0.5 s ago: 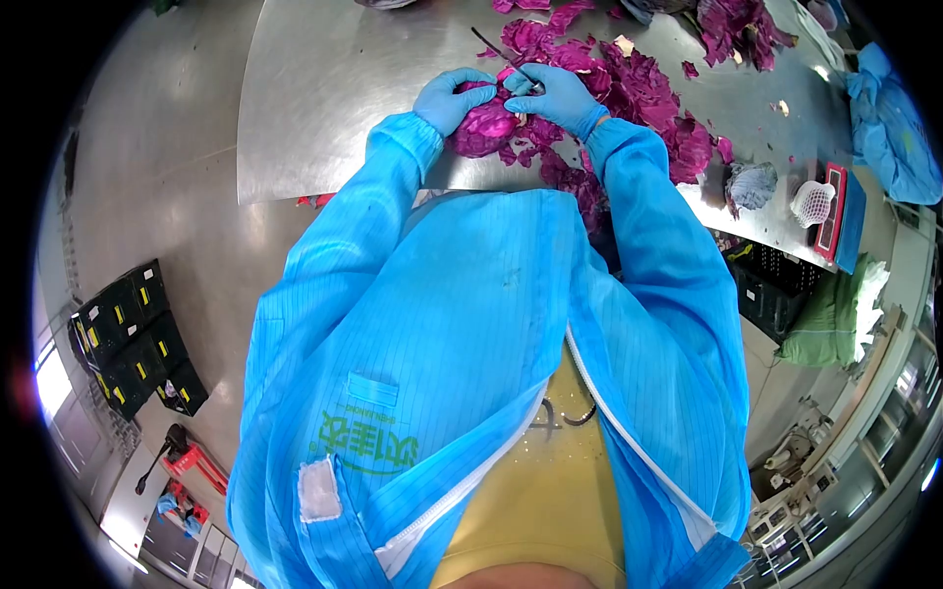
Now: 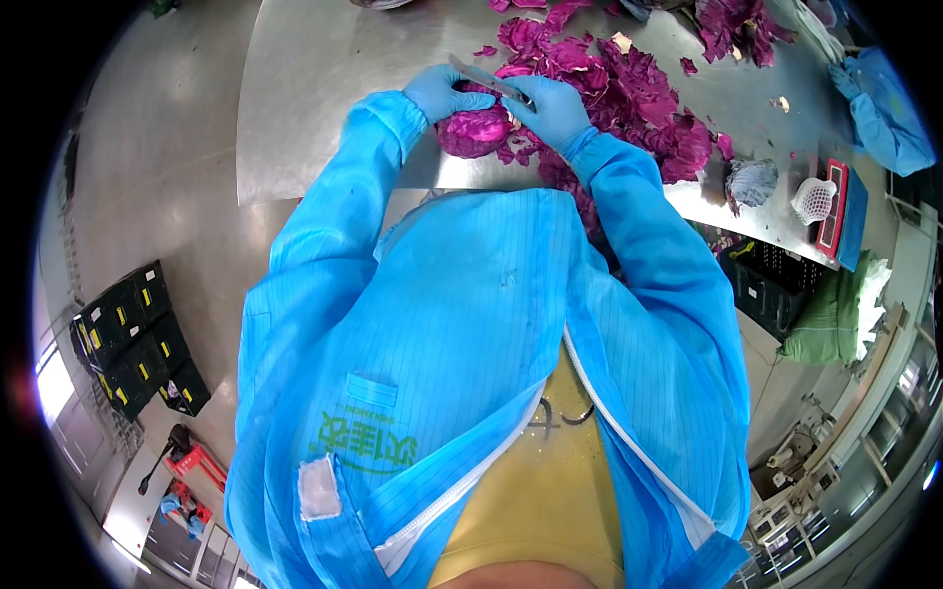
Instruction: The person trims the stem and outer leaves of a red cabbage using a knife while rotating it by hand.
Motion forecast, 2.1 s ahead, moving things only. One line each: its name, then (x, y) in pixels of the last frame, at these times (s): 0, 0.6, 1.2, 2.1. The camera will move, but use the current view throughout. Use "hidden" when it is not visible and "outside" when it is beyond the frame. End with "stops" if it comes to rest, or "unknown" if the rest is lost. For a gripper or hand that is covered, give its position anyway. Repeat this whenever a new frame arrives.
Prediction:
metal knife: (492, 81) (525, 57) (491, 74) (482, 67)

